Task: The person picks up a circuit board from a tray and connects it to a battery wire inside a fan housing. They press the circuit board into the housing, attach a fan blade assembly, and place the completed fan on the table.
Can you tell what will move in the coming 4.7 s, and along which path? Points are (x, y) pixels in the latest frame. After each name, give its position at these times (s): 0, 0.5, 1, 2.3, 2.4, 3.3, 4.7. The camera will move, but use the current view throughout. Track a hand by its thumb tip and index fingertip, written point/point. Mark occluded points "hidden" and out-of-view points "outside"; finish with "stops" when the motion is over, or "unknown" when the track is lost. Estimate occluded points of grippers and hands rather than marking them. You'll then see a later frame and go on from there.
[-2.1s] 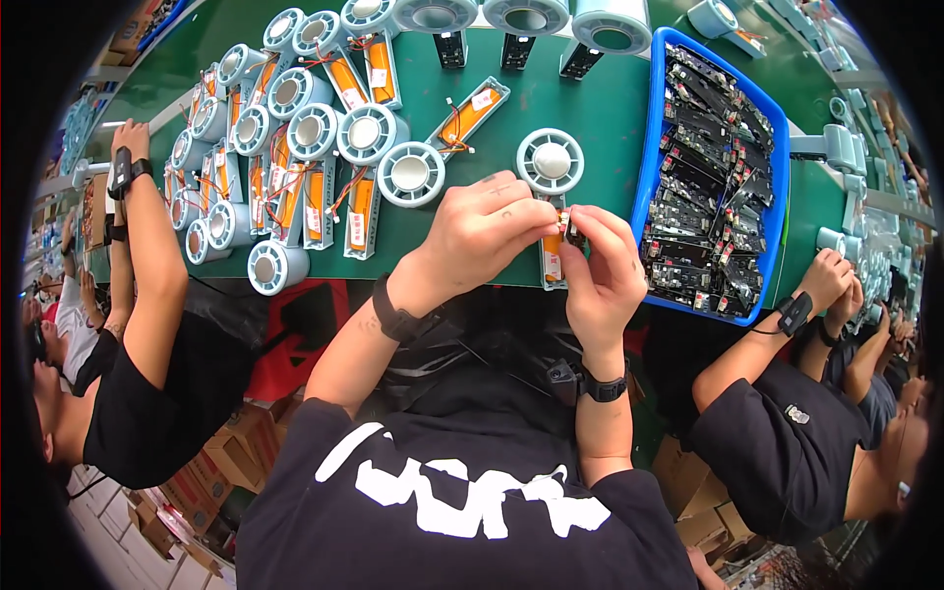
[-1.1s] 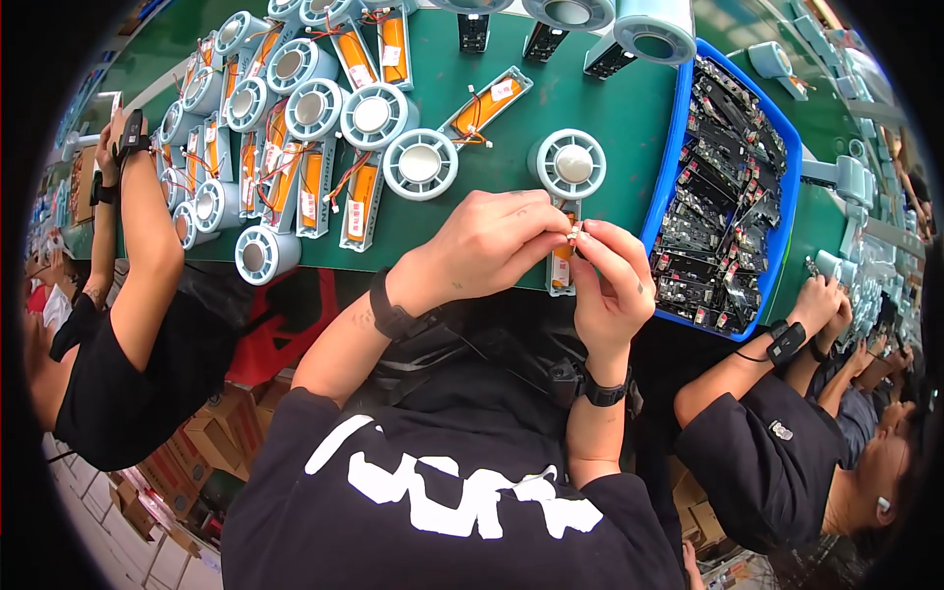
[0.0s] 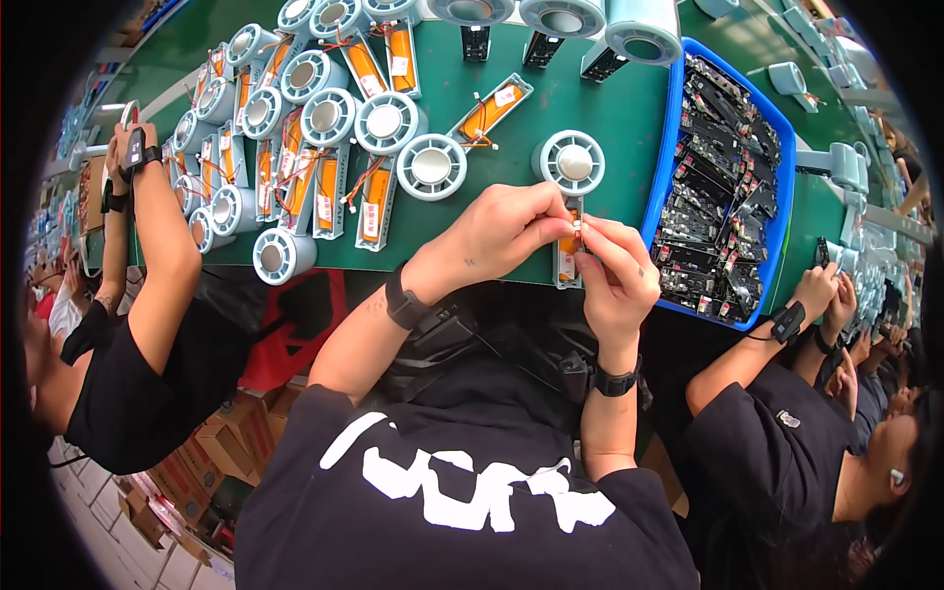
black circuit board: (580, 236) (597, 217) hidden (583, 202) (579, 201) (613, 226) (587, 229)
left hand: (572, 228)/(560, 224) (542, 218)/(542, 198) (566, 232)/(578, 219) (550, 221)/(561, 207) (550, 221)/(560, 208) (579, 227)/(585, 215) (567, 228)/(569, 222)
right hand: (571, 251)/(581, 227) (591, 230)/(600, 198) (593, 228)/(600, 201) (572, 213)/(584, 188) (569, 213)/(582, 187) (592, 216)/(610, 188) (583, 240)/(590, 220)

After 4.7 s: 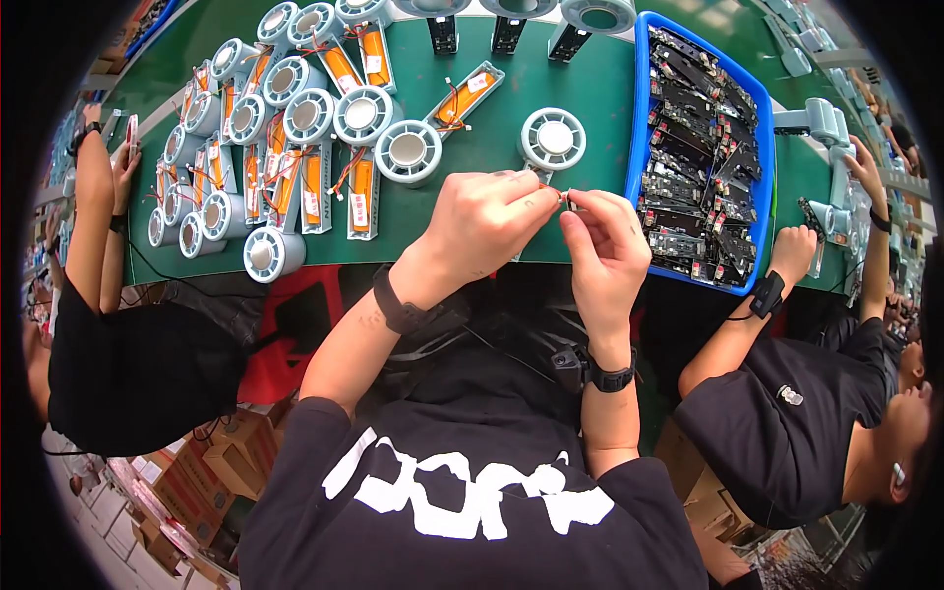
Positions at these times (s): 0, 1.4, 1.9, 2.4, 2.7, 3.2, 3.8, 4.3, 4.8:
black circuit board: (568, 204) (561, 213) (571, 207) (560, 189) (552, 167) (558, 187) (572, 212) (567, 214) (564, 217)
left hand: (548, 204)/(549, 197) (543, 214)/(550, 200) (546, 211)/(551, 193) (544, 194)/(533, 176) (532, 180)/(530, 167) (525, 178)/(531, 164) (519, 186)/(530, 173) (523, 188)/(529, 176) (505, 208)/(526, 180)
right hand: (566, 215)/(570, 194) (564, 219)/(566, 207) (568, 215)/(572, 197) (567, 195)/(570, 173) (564, 175)/(566, 156) (551, 195)/(557, 179) (554, 200)/(568, 187) (552, 204)/(565, 186) (552, 206)/(560, 187)

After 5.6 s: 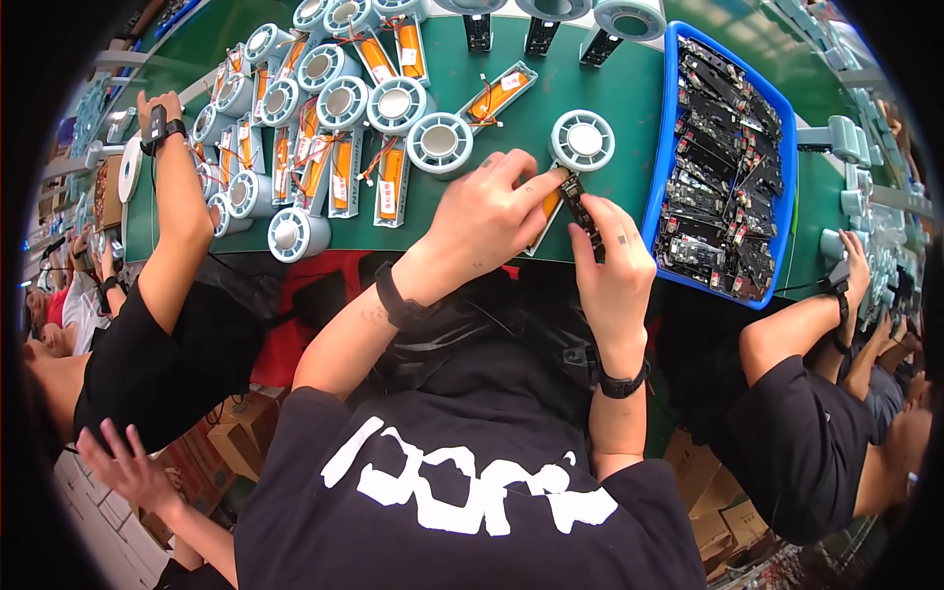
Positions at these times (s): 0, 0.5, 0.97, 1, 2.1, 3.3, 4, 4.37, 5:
light blue fan housing with battery: (572, 167) (566, 170) (570, 166) (568, 166) (504, 228) (687, 133) outside outside (808, 55)
black circuit board: (583, 215) (566, 195) (569, 193) (568, 193) (557, 230) hidden hidden hidden hidden
left hand: (530, 195)/(561, 170) (537, 211)/(550, 181) (542, 207)/(556, 182) (540, 204)/(554, 180) (571, 222)/(558, 219) (575, 208)/(540, 217) (549, 211)/(510, 217) (537, 213)/(502, 218) (527, 204)/(492, 212)
right hand: (578, 222)/(584, 194) (553, 218)/(565, 193) (554, 222)/(572, 191) (553, 221)/(570, 189) (550, 262)/(548, 252) (661, 210)/(650, 197) outside outside outside

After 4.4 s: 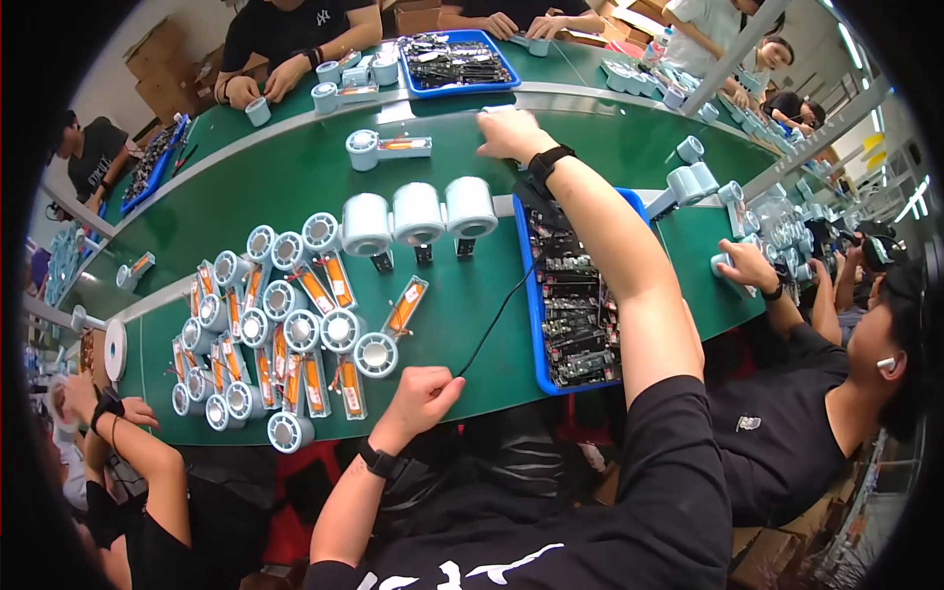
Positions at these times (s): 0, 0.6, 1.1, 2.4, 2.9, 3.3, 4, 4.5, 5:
light blue fan housing with battery: (499, 112) (597, 178) stops
light blue fan housing with battery: (381, 149) (400, 141) (563, 169) (465, 330) stops
black circuit board: hidden hidden hidden hidden hidden (492, 416) (442, 353) stops
left hand: (461, 380)/(437, 391) (452, 375)/(429, 389) (470, 377)/(448, 387) (458, 376)/(444, 387) (460, 374)/(445, 386) (470, 404)/(481, 413) (431, 357)/(444, 339) (433, 358)/(444, 339) (441, 360)/(446, 340)
right hand: (478, 154)/(486, 130) (437, 163)/(450, 148) (563, 223)/(572, 248) (579, 375)/(583, 360) (590, 364)/(595, 356) (473, 461)/(468, 462) (463, 362)/(458, 350) (455, 354)/(457, 347) (456, 353)/(455, 348)

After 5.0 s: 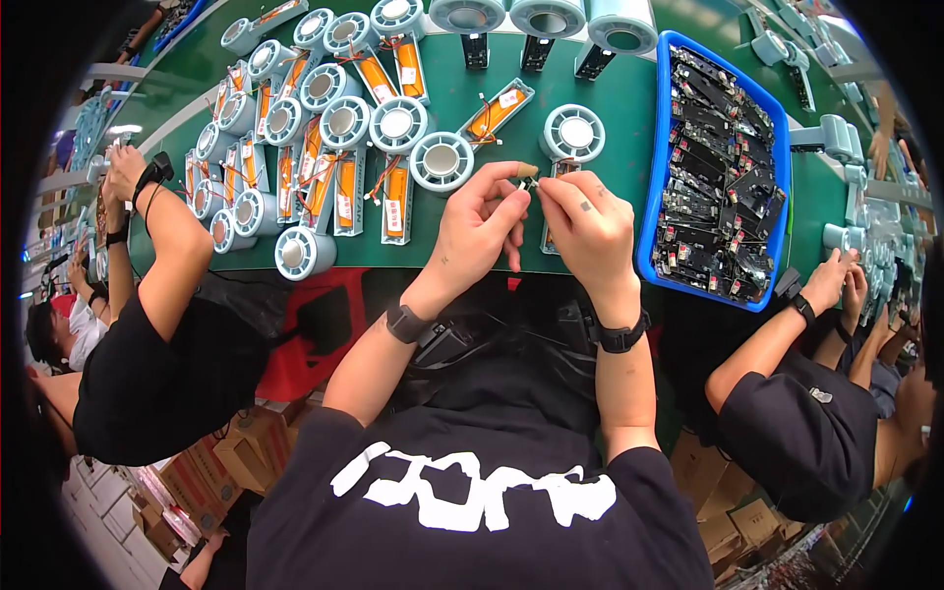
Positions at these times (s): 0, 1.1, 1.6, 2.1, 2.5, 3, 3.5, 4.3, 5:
black circuit board: (527, 184) (526, 189) (530, 193) (534, 198) (537, 199) (532, 260) (618, 229) (603, 219) (600, 221)
left hand: (521, 195)/(533, 173) (515, 196)/(529, 180) (519, 199)/(530, 185) (522, 204)/(536, 190) (526, 207)/(540, 196) (530, 225)/(535, 204) (581, 219)/(588, 202) (568, 208)/(571, 195) (569, 209)/(577, 196)
right hand: (543, 192)/(546, 185) (539, 201)/(540, 195) (544, 204)/(548, 198) (545, 209)/(549, 200) (549, 208)/(552, 195) (531, 272)/(546, 232) (634, 230)/(630, 191) (595, 235)/(603, 199) (594, 237)/(601, 203)

